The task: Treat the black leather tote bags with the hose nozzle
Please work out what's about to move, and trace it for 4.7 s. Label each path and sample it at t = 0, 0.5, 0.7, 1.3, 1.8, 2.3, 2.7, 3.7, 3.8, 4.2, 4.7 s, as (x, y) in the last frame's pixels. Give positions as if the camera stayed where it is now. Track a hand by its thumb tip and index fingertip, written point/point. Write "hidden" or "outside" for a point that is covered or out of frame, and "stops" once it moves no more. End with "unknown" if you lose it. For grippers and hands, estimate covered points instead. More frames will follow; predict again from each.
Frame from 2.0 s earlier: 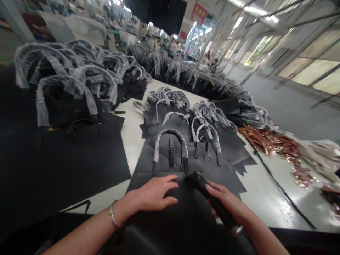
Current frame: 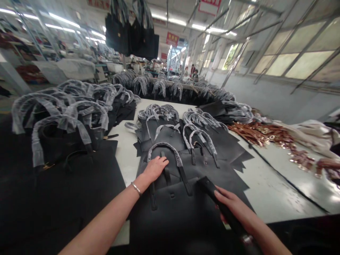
black hose nozzle: (218, 198) (218, 195) (219, 195) (213, 202) (213, 215) (207, 226) (213, 209) (193, 224) (192, 225) (216, 212) (249, 214)
black leather tote bag with wrapped handle and buckle strap: (175, 220) (185, 247) (186, 250) (184, 251) (181, 252) outside (181, 252) outside outside (172, 228) (172, 216)
left hand: (163, 164)/(168, 164) (161, 183)/(162, 185) (162, 204)/(156, 202) (182, 210)/(175, 202) (182, 192)/(181, 199) (187, 216)/(181, 196) (162, 205)/(162, 192) (158, 196)/(163, 196) (162, 192)/(169, 195) (150, 169)/(155, 175) (193, 150)/(189, 158)
right hand: (214, 191)/(211, 186) (214, 186)/(210, 181) (214, 187)/(210, 182) (211, 201)/(208, 186) (209, 211)/(205, 195) (208, 227)/(201, 210) (213, 208)/(210, 194) (194, 228)/(188, 207) (194, 231)/(189, 209) (219, 215)/(213, 193) (250, 213)/(246, 199)

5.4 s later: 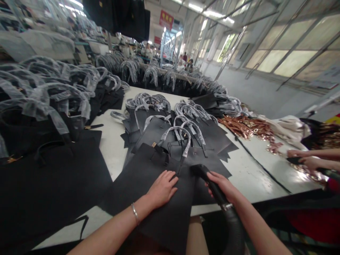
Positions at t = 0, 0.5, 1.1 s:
black hose nozzle: (210, 182) (204, 189) (193, 190)
black leather tote bag with wrapped handle and buckle strap: (153, 195) (153, 198) (153, 202)
left hand: (176, 189)/(179, 181) (176, 189)/(178, 183) (174, 189)/(173, 189)
right hand: (207, 173)/(207, 174) (204, 185)/(201, 178) (188, 183)/(185, 178)

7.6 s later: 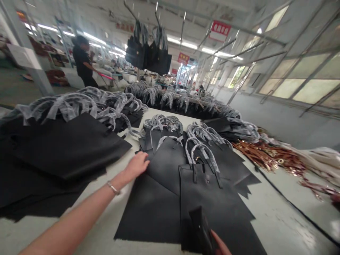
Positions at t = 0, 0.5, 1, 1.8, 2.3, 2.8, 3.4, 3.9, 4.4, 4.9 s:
black hose nozzle: hidden hidden (253, 250) (250, 228) (254, 219) (242, 232) outside outside outside outside
black leather tote bag with two wrapped handles: (215, 211) (209, 184) (205, 242) (198, 249) (193, 243) (189, 254) (192, 228) (191, 229) (191, 225) (189, 224)
left hand: (147, 162)/(147, 158) (191, 185)/(188, 180) (178, 196)/(177, 188) (209, 226)/(206, 209) (210, 227)/(206, 209) (213, 233)/(209, 212) (207, 197)/(202, 183) (205, 193)/(202, 183) (234, 237)/(240, 229) (241, 249)/(244, 238)

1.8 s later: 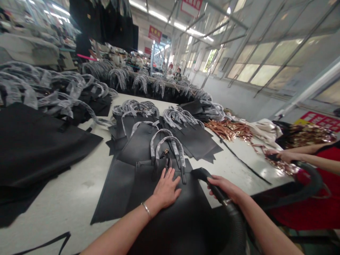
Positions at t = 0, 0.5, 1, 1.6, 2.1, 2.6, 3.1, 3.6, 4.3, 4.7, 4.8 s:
black hose nozzle: (211, 183) (214, 175) (204, 186) (246, 231) (244, 222) (240, 235) (239, 233) (222, 194) (237, 204) (239, 214) (239, 212)
black leather tote bag with two wrapped handles: (173, 209) (169, 206) (166, 214) (168, 195) (168, 197) (169, 194) (167, 194) (166, 194) (167, 198) stops
left hand: (182, 190)/(180, 179) (183, 190)/(180, 179) (185, 194)/(182, 181) (181, 169)/(177, 160) (180, 167)/(178, 159) (201, 193)/(206, 186) (205, 199)/(208, 191) (204, 201)/(207, 193) (203, 182)/(202, 184) (208, 182)/(205, 184) (207, 181)/(206, 183)
right hand: (207, 180)/(209, 182) (208, 173)/(208, 174) (200, 184)/(200, 184) (240, 228)/(237, 218) (239, 216)/(237, 213) (236, 227)/(231, 221) (239, 229)/(233, 221) (222, 194)/(220, 194) (234, 199)/(231, 195) (238, 210)/(235, 204) (237, 209)/(235, 202)

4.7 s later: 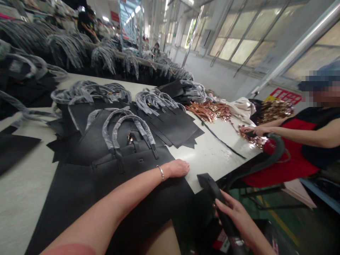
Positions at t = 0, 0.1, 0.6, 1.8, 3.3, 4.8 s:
black hose nozzle: (217, 200) (216, 198) (208, 198) (200, 189) (217, 206) (217, 213)
black leather tote bag with two wrapped handles: (142, 197) (142, 196) (141, 195) (142, 202) (147, 209) (145, 211)
left hand: (187, 170)/(185, 172) (187, 169)/(185, 171) (174, 167)/(178, 161) (158, 190)/(160, 175) (187, 176)/(187, 179) (192, 177)/(191, 180)
right hand: (215, 198)/(214, 188) (214, 198)/(213, 187) (205, 196)/(200, 187) (196, 190)/(194, 181) (213, 203)/(214, 193) (217, 214)/(218, 202)

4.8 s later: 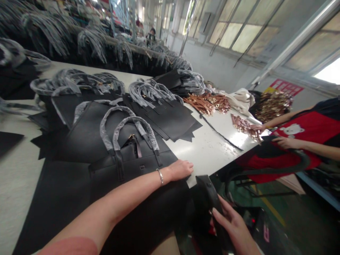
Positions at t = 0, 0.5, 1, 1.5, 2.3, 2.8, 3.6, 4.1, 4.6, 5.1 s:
black hose nozzle: (213, 205) (206, 191) (171, 175) (157, 183) (149, 210) (119, 217) (76, 210) (110, 194) (104, 198) (98, 198)
black leather tote bag with two wrapped handles: (141, 205) (141, 204) (140, 208) (138, 213) (140, 231) (134, 227) (126, 229) (120, 230) (125, 223) (126, 217)
left hand: (189, 171)/(188, 173) (157, 175)/(161, 172) (152, 198)/(156, 186) (138, 213)/(140, 194) (142, 229)/(143, 209) (138, 234)/(139, 219) unknown
right hand: (213, 207)/(215, 194) (202, 188)/(200, 179) (164, 171)/(165, 167) (152, 185)/(155, 172) (141, 218)/(140, 198) (109, 226)/(116, 217) (61, 221)/(77, 200) (96, 207)/(114, 179) (89, 213)/(106, 182) (84, 212)/(102, 183)

